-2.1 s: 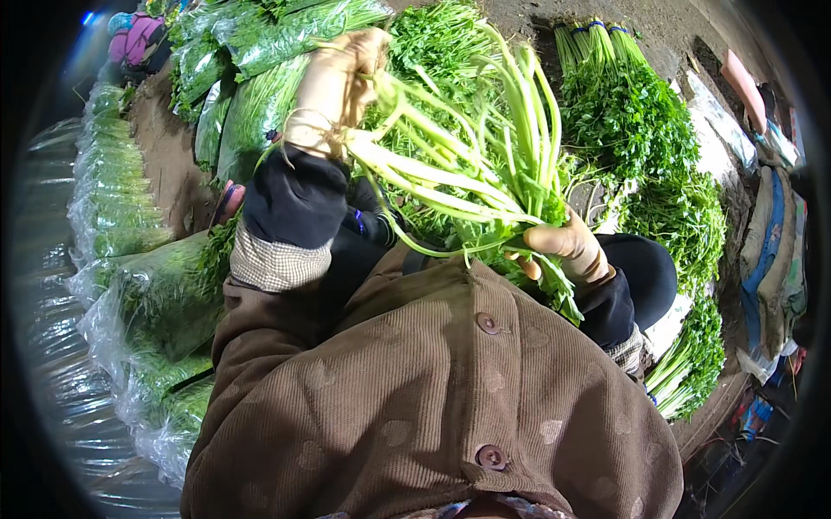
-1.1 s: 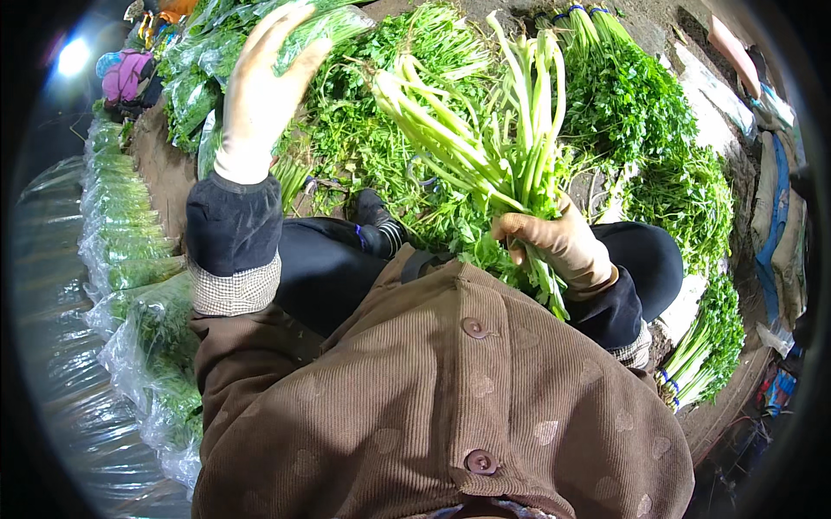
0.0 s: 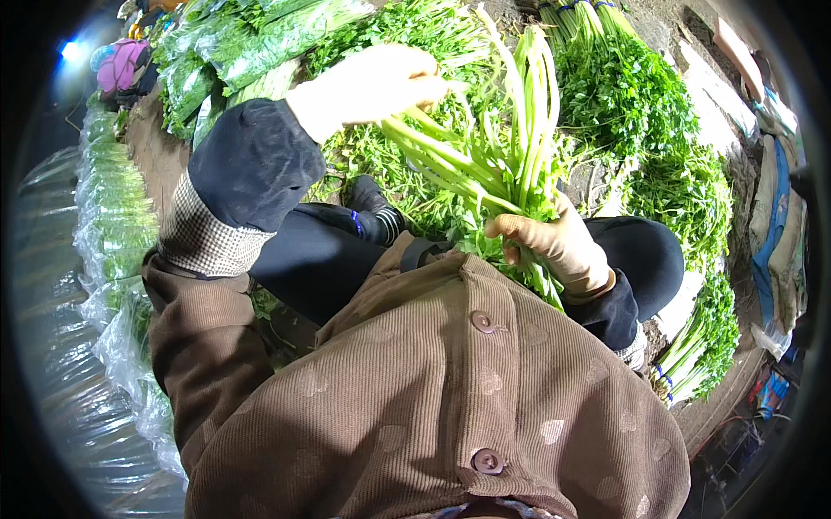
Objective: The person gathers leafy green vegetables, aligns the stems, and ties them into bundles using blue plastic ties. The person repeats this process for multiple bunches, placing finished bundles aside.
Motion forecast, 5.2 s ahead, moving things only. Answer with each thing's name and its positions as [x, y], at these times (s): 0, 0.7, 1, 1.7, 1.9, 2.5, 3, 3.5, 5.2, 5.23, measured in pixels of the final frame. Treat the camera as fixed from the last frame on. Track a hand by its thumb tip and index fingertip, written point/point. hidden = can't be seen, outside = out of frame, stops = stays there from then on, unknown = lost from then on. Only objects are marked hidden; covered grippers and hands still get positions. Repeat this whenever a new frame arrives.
leafy celery bunch with pale stalks: [513, 182] [460, 121] [418, 107] [420, 108] [433, 93] [469, 82] [469, 77] [471, 77] [481, 80] [481, 80]
left hand: [443, 95]/[424, 98] [405, 106]/[456, 66] [396, 47]/[405, 15] [354, 31]/[373, 26] [353, 18]/[353, 19] [460, 38]/[447, 21] [438, 36]/[434, 31] [425, 23]/[425, 20] [458, 28]/[473, 28] [455, 23]/[471, 28]
right hand: [496, 225]/[489, 197] [454, 196]/[453, 168] [435, 177]/[436, 124] outside outside outside outside outside [487, 3]/[467, 1] outside

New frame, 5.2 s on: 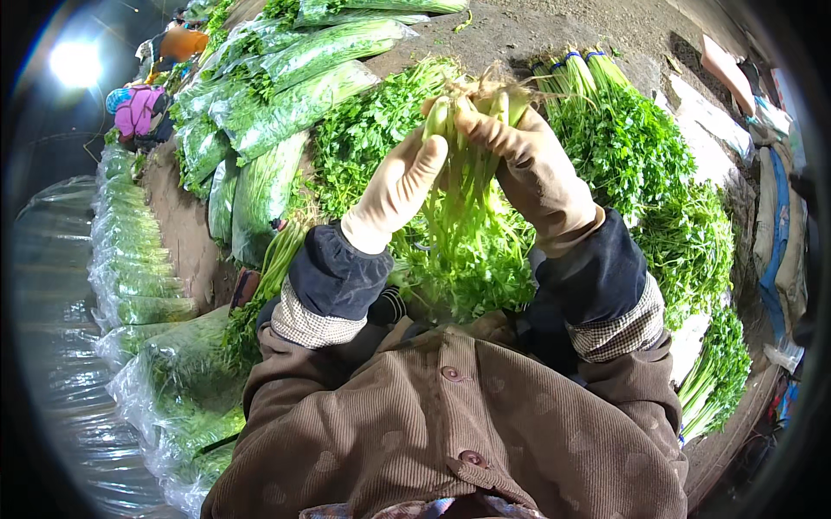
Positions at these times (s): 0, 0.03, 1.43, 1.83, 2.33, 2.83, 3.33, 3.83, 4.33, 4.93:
leafy celery bunch with pale stalks: [467, 195] [467, 195] [434, 178] [453, 179] [450, 174] [443, 184] [448, 178] [441, 178] [443, 172] [443, 172]
left hand: [444, 144]/[461, 133] [440, 140]/[459, 132] [439, 140]/[442, 124] [365, 119]/[291, 81] [373, 138]/[365, 126] [321, 96]/[335, 83] [258, 89]/[265, 69] [242, 71]/[238, 52] [367, 147]/[359, 132] [354, 132]/[345, 124]
right hand: [469, 117]/[451, 112] [470, 113]/[452, 110] [422, 188]/[415, 147] [430, 184]/[416, 175] [427, 197]/[416, 179] [429, 207]/[416, 189] [443, 218]/[417, 199] [431, 214]/[417, 189] [443, 199]/[434, 171] [444, 198]/[438, 172]

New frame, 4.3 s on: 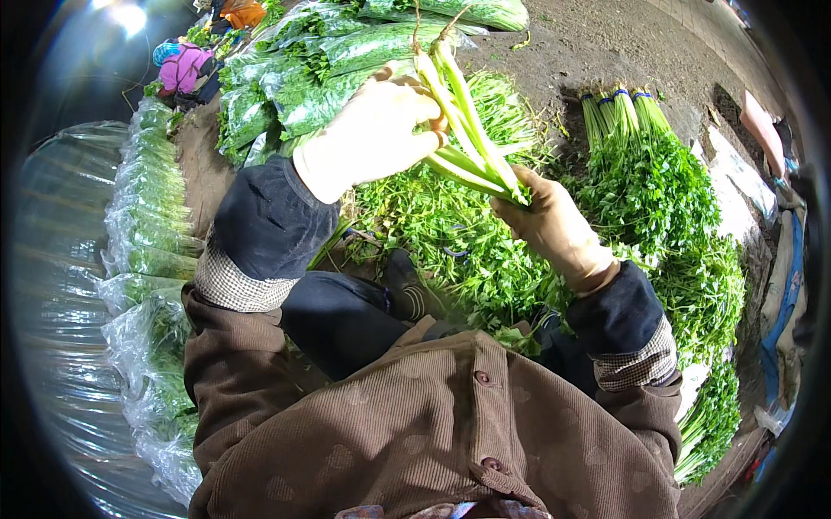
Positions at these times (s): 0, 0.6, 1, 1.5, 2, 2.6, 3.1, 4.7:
leafy celery bunch with pale stalks: [500, 179] [500, 179] [493, 176] [491, 184] [511, 168] [486, 194] [533, 189] hidden
left hand: [436, 141]/[430, 125] [427, 124]/[418, 115] [331, 44]/[352, 56] [428, 118]/[415, 115] [420, 132]/[442, 124] [506, 159]/[518, 155] [522, 189]/[511, 165] [173, 184]/[187, 159]
right hand: [495, 205]/[489, 178] [495, 204]/[492, 179] [500, 197]/[499, 168] [513, 196]/[504, 178] [494, 187]/[483, 172] [531, 157]/[500, 123] [583, 108]/[567, 115] [169, 141]/[164, 142]

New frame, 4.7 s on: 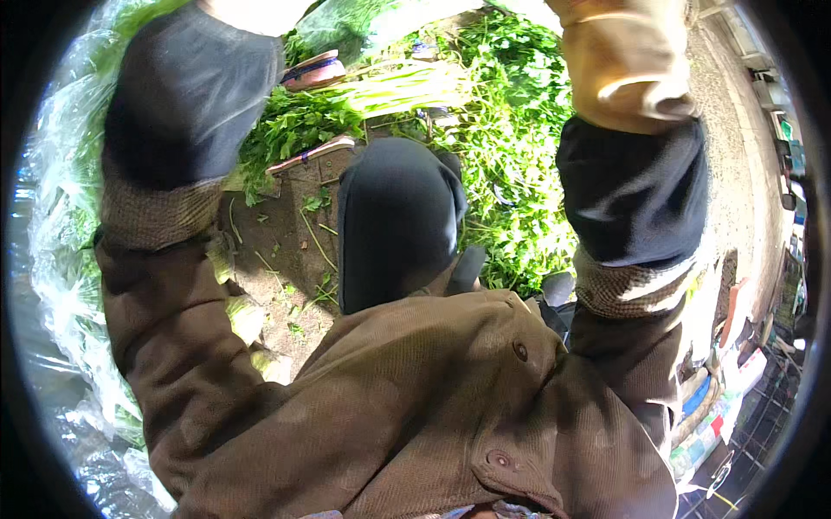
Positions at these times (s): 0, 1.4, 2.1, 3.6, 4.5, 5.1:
leafy celery bunch with pale stalks: hidden [383, 35] [588, 72] [623, 211] stops
leafy celery bunch with thin stalks: hidden hidden hidden [599, 138] [572, 185] [568, 195]
left hand: outside [361, 35]/[377, 11] [605, 86]/[615, 78] [599, 142]/[599, 136] [587, 177]/[586, 172] [589, 161]/[586, 154]

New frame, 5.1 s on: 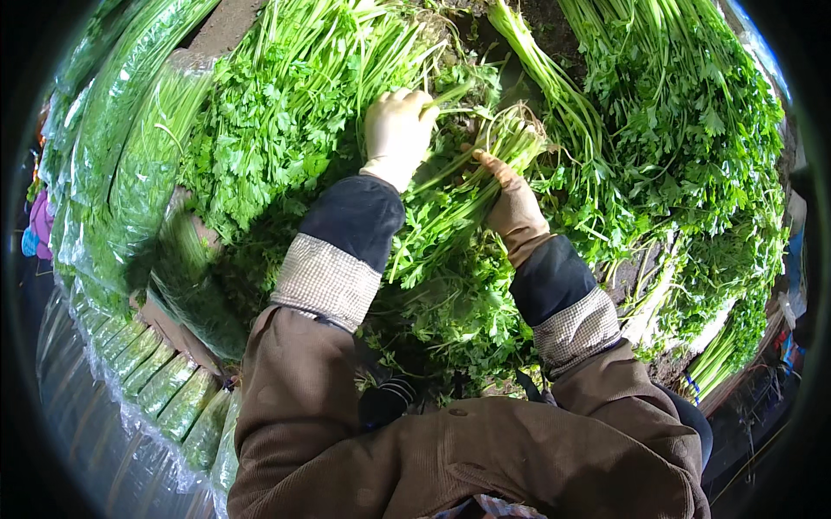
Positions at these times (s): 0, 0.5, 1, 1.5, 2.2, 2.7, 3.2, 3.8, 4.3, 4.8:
leafy celery bunch with thin stalks: [474, 195] [468, 171] [451, 128] [444, 287] outside outside outside [412, 501] [472, 294] [432, 483]
left hand: [436, 111]/[423, 104] [454, 129]/[446, 125] [393, 130]/[389, 116] [163, 345]/[224, 99] outside unknown
right hand: [487, 157]/[473, 153] [464, 145]/[451, 138] [445, 119]/[446, 97] [415, 314]/[401, 262] outside outside unknown

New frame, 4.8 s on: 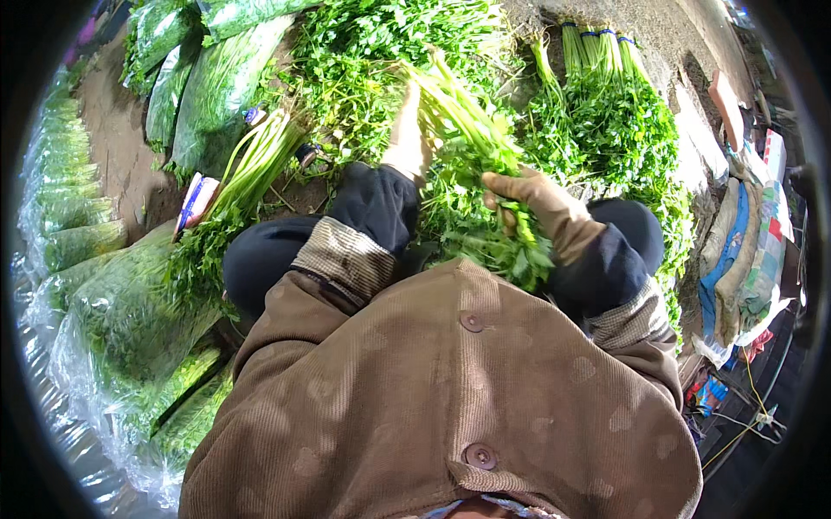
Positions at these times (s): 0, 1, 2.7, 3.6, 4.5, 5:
leafy celery bunch with thin stalks: [487, 162] [570, 193] [570, 226] stops
left hand: [413, 82]/[441, 86] [530, 176]/[529, 154] [474, 43]/[466, 19] [445, 30]/[437, 26] [513, 34]/[509, 34] [485, 33]/[487, 17]
right hand: [485, 177]/[486, 178] [569, 218]/[558, 225] [569, 264]/[561, 245] [569, 261]/[558, 244] stops

